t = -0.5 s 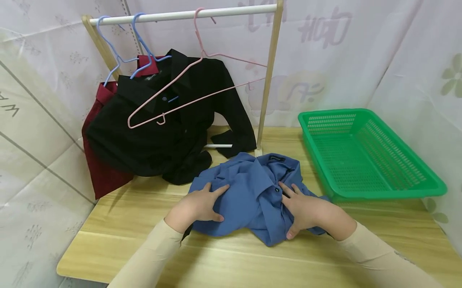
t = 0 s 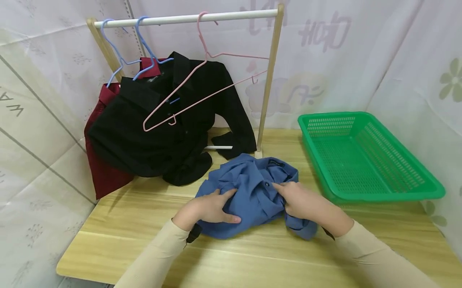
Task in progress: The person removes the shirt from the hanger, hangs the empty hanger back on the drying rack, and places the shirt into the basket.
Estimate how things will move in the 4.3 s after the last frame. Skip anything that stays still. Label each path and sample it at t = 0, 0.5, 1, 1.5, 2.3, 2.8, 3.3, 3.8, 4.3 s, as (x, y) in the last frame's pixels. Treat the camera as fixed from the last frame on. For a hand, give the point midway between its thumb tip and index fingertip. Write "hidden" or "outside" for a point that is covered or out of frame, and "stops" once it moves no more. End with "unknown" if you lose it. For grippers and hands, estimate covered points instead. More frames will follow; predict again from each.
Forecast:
blue shirt: (254, 194) (255, 177) (259, 191) (261, 207) (253, 208) (252, 203) (277, 154) (357, 81) hidden
left hand: (246, 203) (255, 169) (253, 187) (262, 209) (251, 209) (247, 204) (270, 155) (341, 88) unknown
right hand: (288, 193) (262, 184) (267, 227) (269, 206) (262, 210) (269, 206) (297, 158) (379, 86) unknown

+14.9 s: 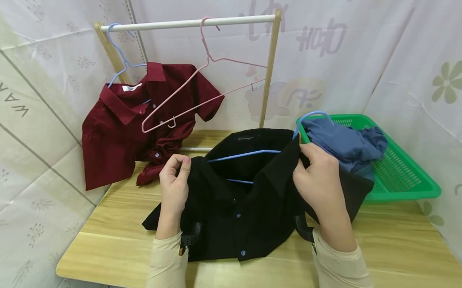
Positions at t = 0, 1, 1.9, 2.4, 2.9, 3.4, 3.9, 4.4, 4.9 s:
black shirt: (242, 202) (246, 204) (244, 200) (244, 201) (244, 199) (243, 208) (242, 214) stops
blue wire hanger: (276, 158) (289, 155) (288, 152) (289, 153) (290, 153) (274, 158) (251, 171) stops
left hand: (197, 160) (194, 163) (195, 159) (183, 161) (180, 164) (182, 163) (206, 174) (200, 175) (198, 174)
right hand: (303, 153) (314, 151) (311, 148) (312, 150) (312, 149) (296, 150) (283, 152) (268, 161) (269, 163)

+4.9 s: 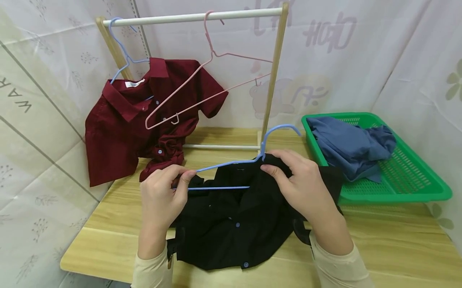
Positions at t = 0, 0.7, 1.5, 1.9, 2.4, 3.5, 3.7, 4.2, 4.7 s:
blue wire hanger: (252, 170) (252, 168) (237, 165) (234, 164) (221, 165) (179, 139) (176, 137) (171, 129) (169, 118)
left hand: (200, 173) (195, 169) (181, 173) (172, 177) (159, 175) (117, 174) (118, 173) (116, 170) (109, 163)
right hand: (273, 163) (274, 160) (293, 158) (298, 157) (305, 155) (288, 166) (281, 180) (281, 180) (283, 138)

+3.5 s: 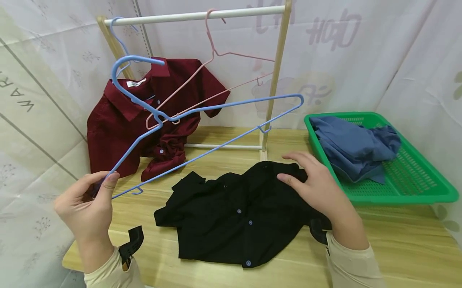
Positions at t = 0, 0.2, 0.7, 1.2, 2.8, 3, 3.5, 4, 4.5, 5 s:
blue wire hanger: (180, 139) (177, 138) (172, 129) (170, 118) (84, 68) (111, 72) (160, 69) (178, 71) (184, 80) (185, 80)
left hand: (117, 174) (119, 173) (117, 170) (110, 163) outside (28, 94) (97, 85) (126, 88) (136, 97) (133, 96)
right hand: (290, 166) (283, 180) (283, 180) (285, 138) (278, 95) stops

